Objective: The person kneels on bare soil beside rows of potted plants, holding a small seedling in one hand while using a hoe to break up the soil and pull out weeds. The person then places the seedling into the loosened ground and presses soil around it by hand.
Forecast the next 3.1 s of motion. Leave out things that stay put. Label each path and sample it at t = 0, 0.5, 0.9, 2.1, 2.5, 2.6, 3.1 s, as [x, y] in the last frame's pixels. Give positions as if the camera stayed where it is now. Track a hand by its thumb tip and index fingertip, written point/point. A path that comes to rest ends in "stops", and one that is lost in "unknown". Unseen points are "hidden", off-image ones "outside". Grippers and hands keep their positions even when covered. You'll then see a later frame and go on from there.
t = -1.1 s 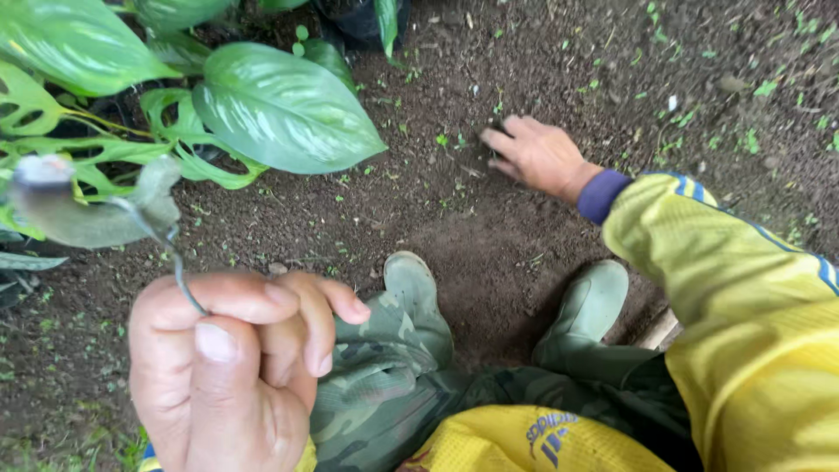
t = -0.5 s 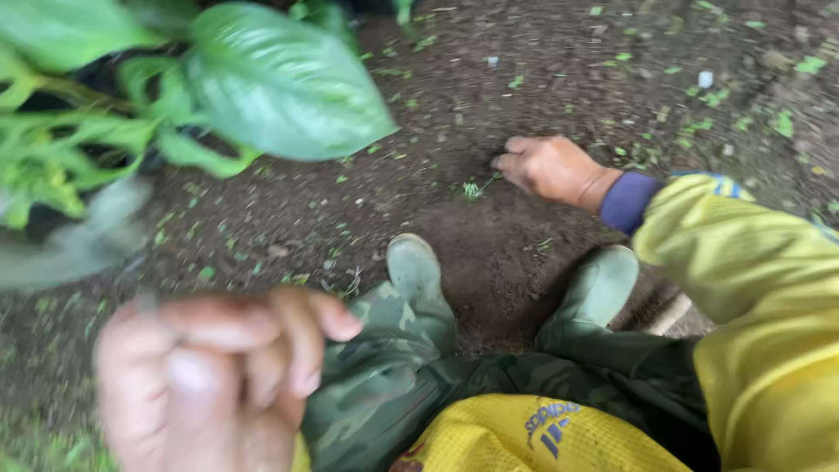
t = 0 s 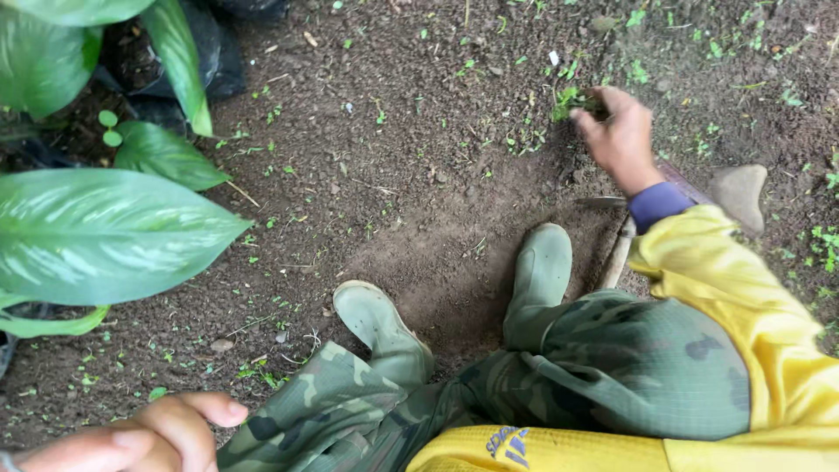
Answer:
wilted gray-green seedling with thin stem: outside outside outside [15, 213] [11, 205] [12, 207] outside
small bunch of green weeds: [569, 102] [565, 78] [614, 18] hidden hidden hidden hidden
left hand: [102, 469]/[133, 462] [118, 387]/[97, 416] [115, 352]/[99, 365] [225, 307]/[152, 295] [218, 303]/[158, 282] [220, 301]/[148, 281] [189, 302]/[128, 290]
right hand: [576, 108]/[588, 91] [567, 76]/[575, 64] [632, 21]/[642, 10] unknown

